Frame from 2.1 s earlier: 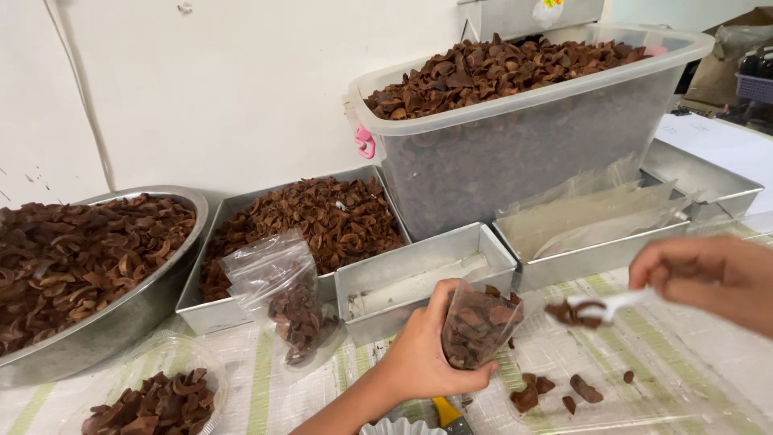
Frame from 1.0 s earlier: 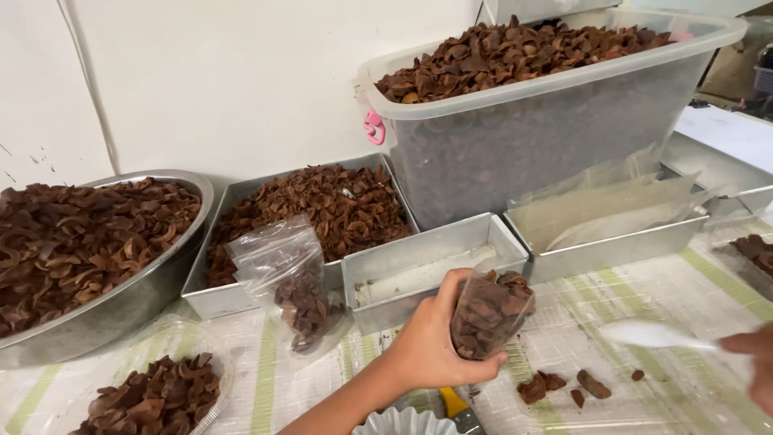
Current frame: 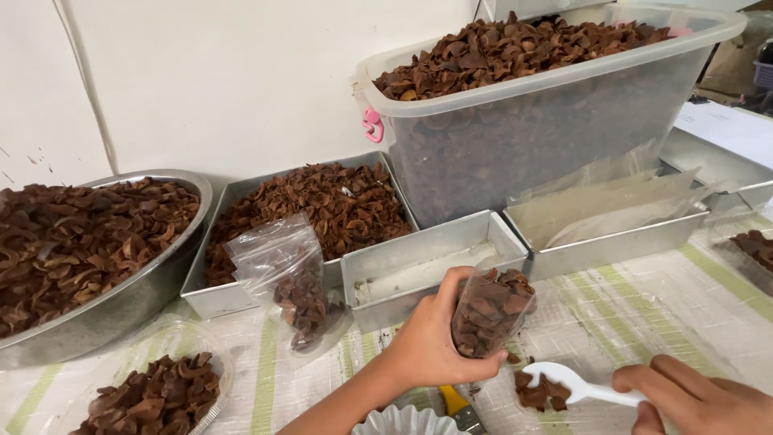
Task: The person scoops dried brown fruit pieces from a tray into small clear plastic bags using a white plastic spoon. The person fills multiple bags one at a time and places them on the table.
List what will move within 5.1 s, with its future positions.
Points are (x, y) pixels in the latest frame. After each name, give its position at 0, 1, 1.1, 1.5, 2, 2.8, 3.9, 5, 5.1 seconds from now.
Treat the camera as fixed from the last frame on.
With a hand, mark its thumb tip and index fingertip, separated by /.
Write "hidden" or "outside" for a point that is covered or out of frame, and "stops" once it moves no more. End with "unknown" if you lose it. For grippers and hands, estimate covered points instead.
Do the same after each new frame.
white plastic spoon: (580, 388) (604, 259) (561, 249) (634, 270) (587, 372) (578, 385) (564, 242) (436, 122) (451, 85)
clear plastic bag filled with fruit pieces: (490, 313) (489, 314) (489, 312) (492, 311) (493, 311) (493, 312) (485, 317) (426, 251) (427, 260)
spoonful of dried brown fruit pieces: (542, 391) (564, 271) (515, 266) hidden hidden hidden hidden hidden hidden
left hand: (504, 358)/(487, 280) (500, 358)/(486, 283) (502, 355)/(484, 279) (502, 356)/(487, 280) (504, 357)/(487, 279) (501, 356)/(487, 280) (495, 357)/(481, 275) (396, 258)/(442, 182) (370, 217)/(439, 201)
right hand: (645, 395)/(617, 391) (662, 247)/(631, 257) (617, 246)/(580, 235) (702, 285)/(673, 257) (648, 364)/(620, 357) (643, 376)/(611, 372) (631, 244)/(600, 236) (442, 167)/(447, 180) (443, 146)/(443, 159)

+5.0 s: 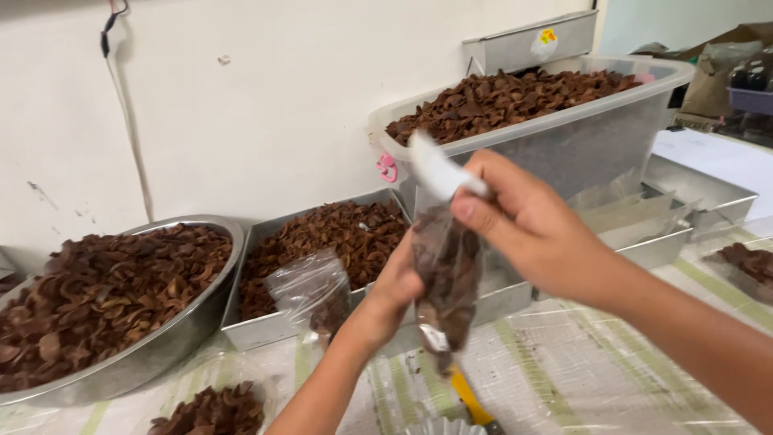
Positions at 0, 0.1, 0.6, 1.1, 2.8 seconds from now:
white plastic spoon: (449, 173) (461, 146) (474, 184) (577, 202) (610, 269)
clear plastic bag filled with fruit pieces: (447, 278) (448, 286) (439, 282) (477, 289) (436, 336)
left hand: (424, 284)/(454, 218) (398, 251)/(453, 235) (456, 246)/(462, 227) (468, 239)/(482, 214) outside/(84, 326)
right hand: (457, 208)/(461, 218) (457, 192)/(457, 202) (463, 226)/(477, 207) (505, 224)/(493, 227) (464, 262)/(452, 266)

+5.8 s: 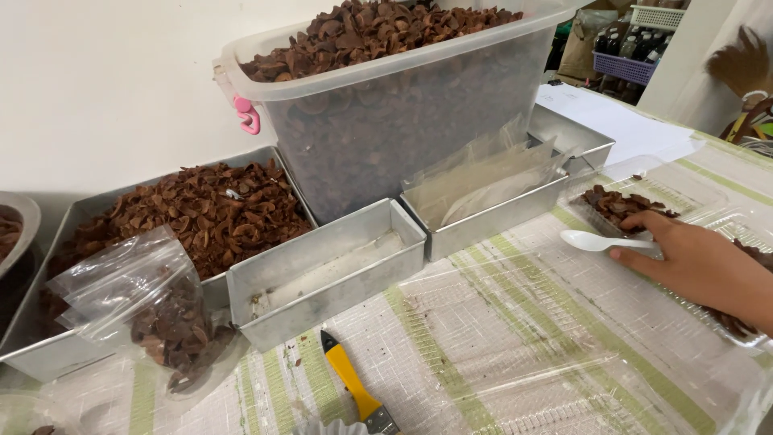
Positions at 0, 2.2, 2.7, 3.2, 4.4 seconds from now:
white plastic spoon: (606, 242) (484, 209) (491, 161) (479, 166) (549, 182)
empty clear plastic bag: hidden hidden hidden (497, 187) (387, 247)
right hand: (611, 250)/(629, 231) (507, 197)/(490, 192) (500, 173)/(485, 166) (486, 182)/(487, 185) (467, 232)/(442, 206)

